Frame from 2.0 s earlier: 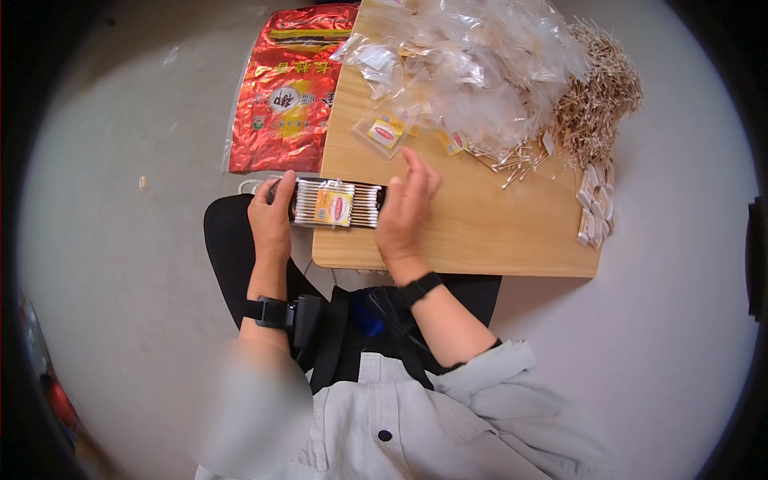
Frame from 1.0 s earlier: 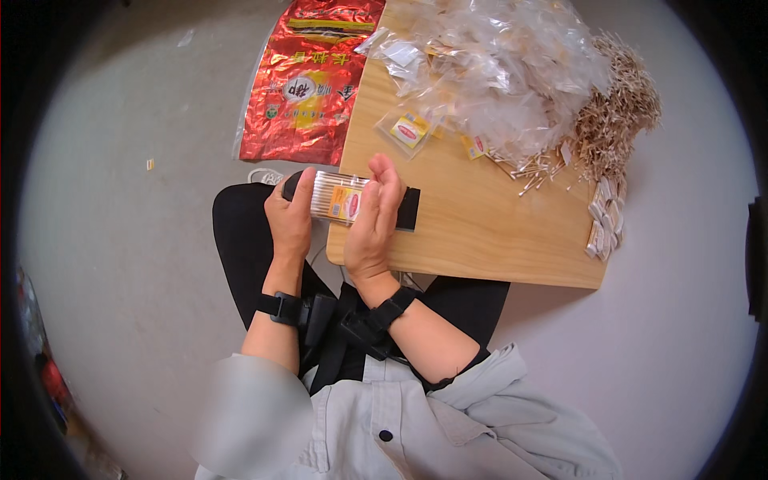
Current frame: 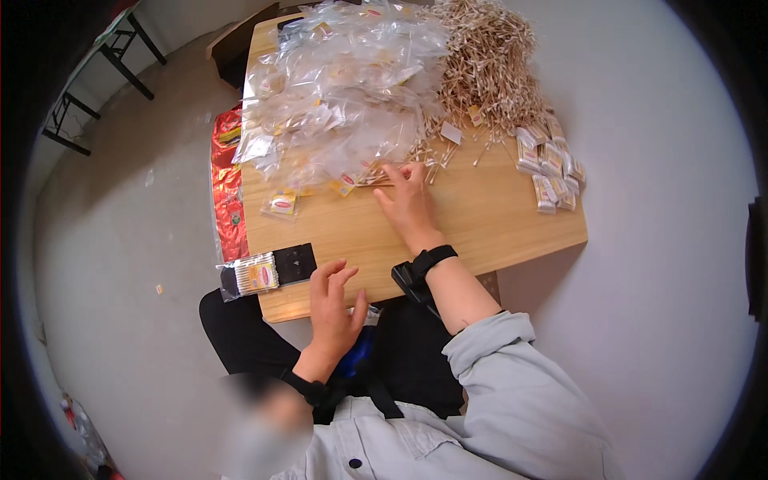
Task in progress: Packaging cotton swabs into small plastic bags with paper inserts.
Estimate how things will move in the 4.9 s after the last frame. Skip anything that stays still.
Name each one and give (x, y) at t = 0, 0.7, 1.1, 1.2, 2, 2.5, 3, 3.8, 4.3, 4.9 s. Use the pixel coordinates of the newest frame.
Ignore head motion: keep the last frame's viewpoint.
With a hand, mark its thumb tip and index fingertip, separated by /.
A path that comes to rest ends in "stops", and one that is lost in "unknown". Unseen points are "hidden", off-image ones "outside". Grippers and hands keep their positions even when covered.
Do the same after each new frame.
small bunch of wooden cotton swabs: (379, 180) (388, 216) (381, 242) (379, 244) (387, 252) (386, 248) stops
left hand: (360, 293)/(353, 269) (400, 260)/(377, 219) (381, 278)/(376, 239) (375, 272)/(370, 239) (403, 277)/(392, 238) (406, 280)/(395, 239) (399, 283)/(395, 239) unknown
right hand: (380, 190)/(387, 167) (420, 205)/(423, 186) (417, 200)/(416, 195) (399, 211)/(400, 208) (422, 191)/(431, 182) (401, 231)/(403, 225) (384, 201)/(389, 196) (402, 229)/(400, 220) (441, 236)/(446, 233) (421, 222)/(423, 215)

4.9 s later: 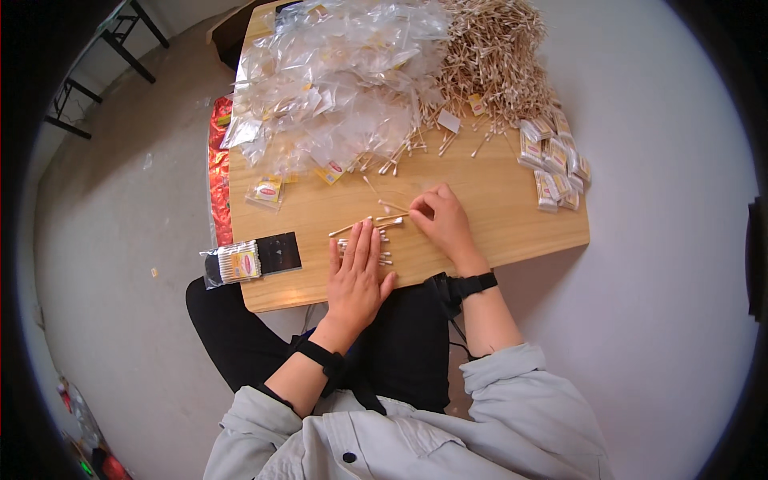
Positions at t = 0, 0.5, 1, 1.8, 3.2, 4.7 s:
left hand: (392, 277)/(374, 230) (393, 274)/(372, 224) (392, 276)/(372, 228) (393, 277)/(372, 230) (396, 279)/(369, 215) (371, 289)/(350, 240)
right hand: (412, 212)/(415, 205) (396, 222)/(399, 212) (418, 221)/(418, 212) (376, 203)/(379, 197) (398, 236)/(403, 231) (396, 248)/(401, 245)

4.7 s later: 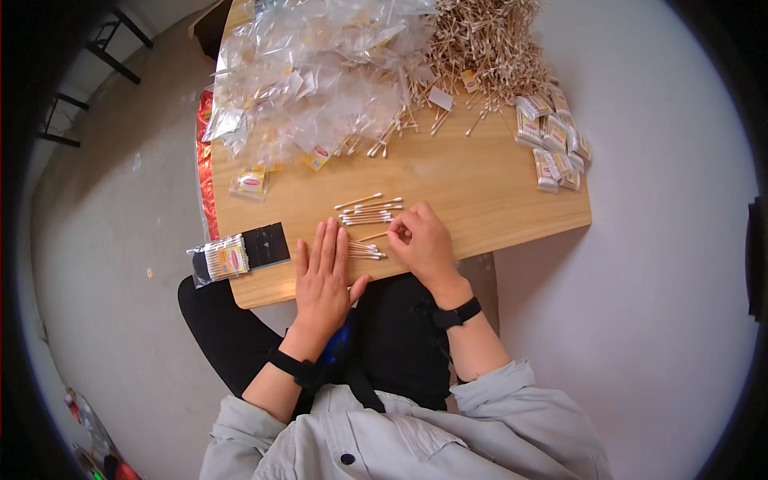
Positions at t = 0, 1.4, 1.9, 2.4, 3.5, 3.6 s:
right hand: (390, 234)/(395, 231) (386, 245)/(391, 242) (389, 234)/(394, 233) (402, 191)/(397, 173) (385, 208)/(376, 190) (382, 208)/(374, 190)

